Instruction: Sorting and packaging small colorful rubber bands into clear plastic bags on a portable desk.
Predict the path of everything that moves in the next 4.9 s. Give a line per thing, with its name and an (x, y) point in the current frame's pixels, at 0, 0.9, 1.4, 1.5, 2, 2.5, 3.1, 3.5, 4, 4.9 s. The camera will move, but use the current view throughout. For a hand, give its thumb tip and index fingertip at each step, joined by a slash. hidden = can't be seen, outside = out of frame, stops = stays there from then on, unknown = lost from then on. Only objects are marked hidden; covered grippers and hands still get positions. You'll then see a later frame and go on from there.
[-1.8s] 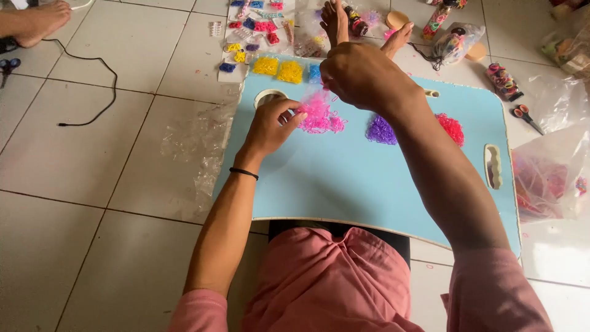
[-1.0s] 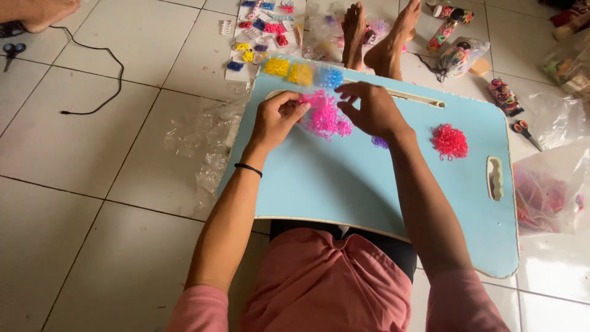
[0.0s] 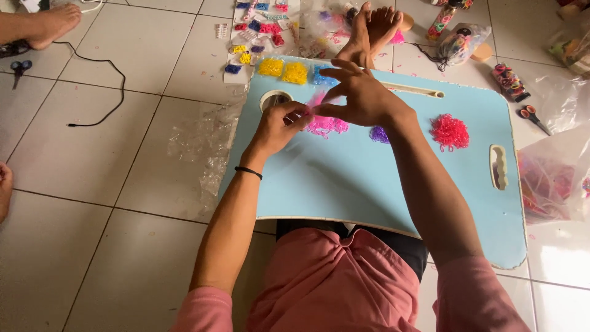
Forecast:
small clear plastic bag of pink bands: (315, 105) (312, 106) (311, 105) (309, 108) (304, 102) (305, 105) (315, 109) stops
left hand: (310, 121)/(310, 115) (309, 112)/(307, 110) (304, 110)/(303, 109) (301, 108)/(301, 107) (296, 102)/(293, 100) (299, 106)/(297, 102) (308, 117)/(304, 110) (309, 123)/(309, 117) stops
right hand: (320, 116)/(322, 109) (320, 110)/(318, 110) (320, 111)/(319, 108) (321, 110)/(320, 106) (331, 123)/(328, 115) (335, 113)/(332, 107) (350, 93)/(352, 86) (338, 92)/(333, 90) (331, 96)/(329, 93) (312, 115)/(328, 117)

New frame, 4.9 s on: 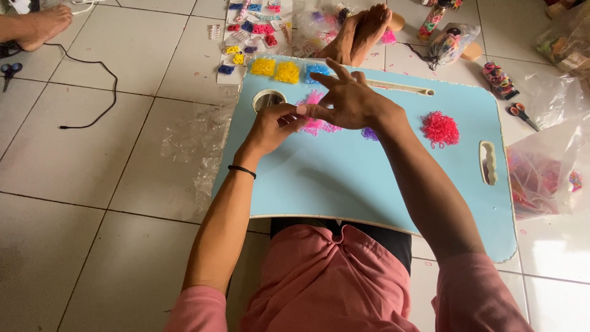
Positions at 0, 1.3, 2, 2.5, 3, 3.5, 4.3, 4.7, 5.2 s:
small clear plastic bag of pink bands: (312, 106) (305, 105) (286, 97) (291, 103) (306, 108) (306, 110) (306, 112) (306, 109) (286, 99)
left hand: (304, 124)/(305, 114) (304, 114)/(300, 102) (287, 102)/(282, 98) (292, 106)/(287, 103) (301, 118)/(299, 110) (302, 122)/(300, 112) (305, 125)/(304, 118) (299, 123)/(298, 116) (286, 103)/(283, 100)
right hand: (305, 112)/(321, 114) (315, 114)/(314, 111) (331, 119)/(329, 115) (327, 111)/(324, 109) (329, 84)/(330, 80) (313, 91)/(312, 88) (302, 98)/(320, 99) (309, 87)/(313, 76) (318, 121)/(324, 114)

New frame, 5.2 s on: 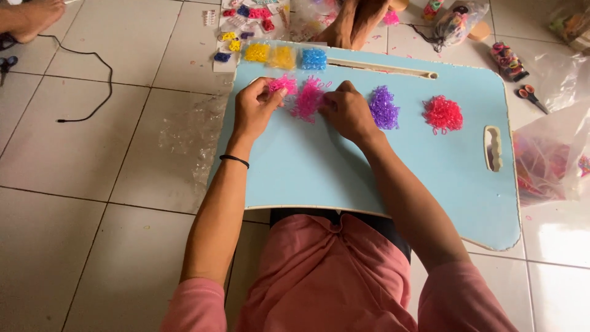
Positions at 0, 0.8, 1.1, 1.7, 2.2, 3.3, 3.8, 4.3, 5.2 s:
small clear plastic bag of pink bands: (283, 87) (283, 90) (282, 91) (295, 91) (300, 98) (303, 99) (299, 94) (308, 108) (313, 119)
left hand: (283, 91)/(280, 88) (284, 95)/(280, 93) (284, 94)/(279, 93) (290, 96)/(287, 91) (297, 105)/(298, 95) (301, 111)/(302, 104) (300, 106)/(297, 104) (305, 110)/(301, 117) (312, 106)/(308, 105)
right hand: (317, 109)/(324, 101) (327, 98)/(325, 94) (325, 97)/(324, 94) (330, 82)/(326, 76) (314, 81)/(305, 82) (321, 104)/(313, 95) (306, 102)/(311, 83) (316, 114)/(316, 115) (335, 90)/(318, 95)

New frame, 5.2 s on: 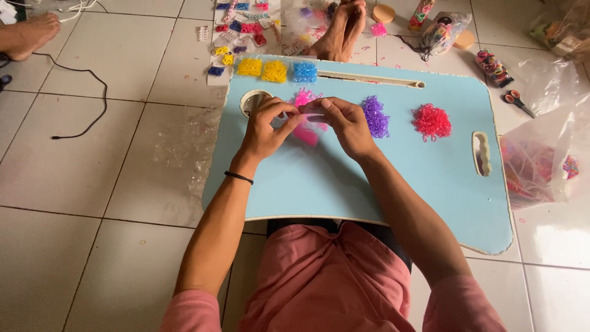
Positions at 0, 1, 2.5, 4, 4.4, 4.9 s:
small clear plastic bag of pink bands: (305, 129) (263, 100) (286, 114) (254, 101) (242, 98) (248, 97)
loose pink rubber bands: (307, 100) (301, 110) (296, 116) stops
left hand: (304, 117)/(300, 115) (282, 100)/(270, 84) (291, 121)/(289, 94) (267, 103)/(263, 96) (253, 98)/(248, 93) (261, 99)/(257, 93)
right hand: (326, 101)/(310, 105) (312, 115)/(318, 97) (292, 98)/(293, 95) (333, 98)/(341, 66) (351, 132)/(354, 96) (315, 133)/(317, 113)

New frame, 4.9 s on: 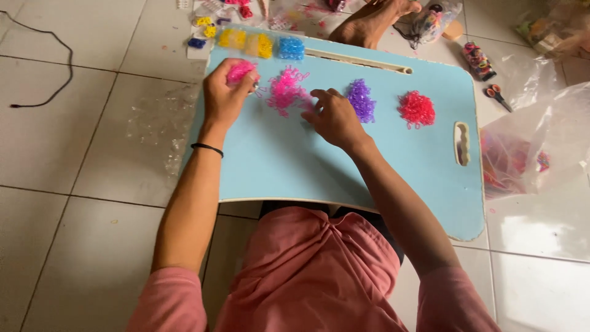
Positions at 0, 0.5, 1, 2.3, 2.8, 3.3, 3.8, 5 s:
small clear plastic bag of pink bands: (241, 73) (255, 80) (270, 88) (278, 88) (271, 81) (284, 86) (266, 82) (286, 88)
loose pink rubber bands: (288, 90) (288, 90) (288, 90) (288, 90) (288, 90) (288, 90) (290, 93) (280, 103)
left hand: (253, 76)/(250, 69) (269, 83)/(266, 77) (278, 98)/(275, 88) (273, 85)/(272, 83) (265, 78)/(263, 74) (275, 94)/(276, 85) (264, 77)/(262, 74) (279, 102)/(279, 96)
right hand: (307, 116)/(311, 96) (305, 98)/(304, 97) (284, 61)/(280, 58) (305, 84)/(304, 78) (310, 93)/(310, 89) (295, 62)/(297, 66) (288, 109)/(295, 97) (299, 71)/(297, 67)

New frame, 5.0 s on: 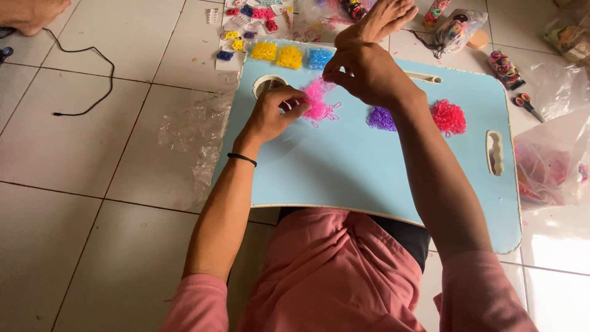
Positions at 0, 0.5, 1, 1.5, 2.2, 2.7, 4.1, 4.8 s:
small clear plastic bag of pink bands: (315, 95) (315, 97) (317, 101) (317, 96) (292, 77) (314, 93) (308, 91) (320, 96)
left hand: (308, 109)/(307, 102) (311, 112)/(311, 107) (310, 111)/(312, 104) (313, 108)/(309, 103) (290, 81)/(286, 82) (309, 109)/(309, 100) (301, 100)/(297, 92) (317, 116)/(313, 110)
right hand: (331, 78)/(328, 75) (330, 89)/(330, 83) (314, 95)/(319, 87) (323, 114)/(324, 110) (321, 109)/(325, 108) (336, 80)/(332, 76) (338, 65)/(341, 64) (327, 110)/(330, 106)

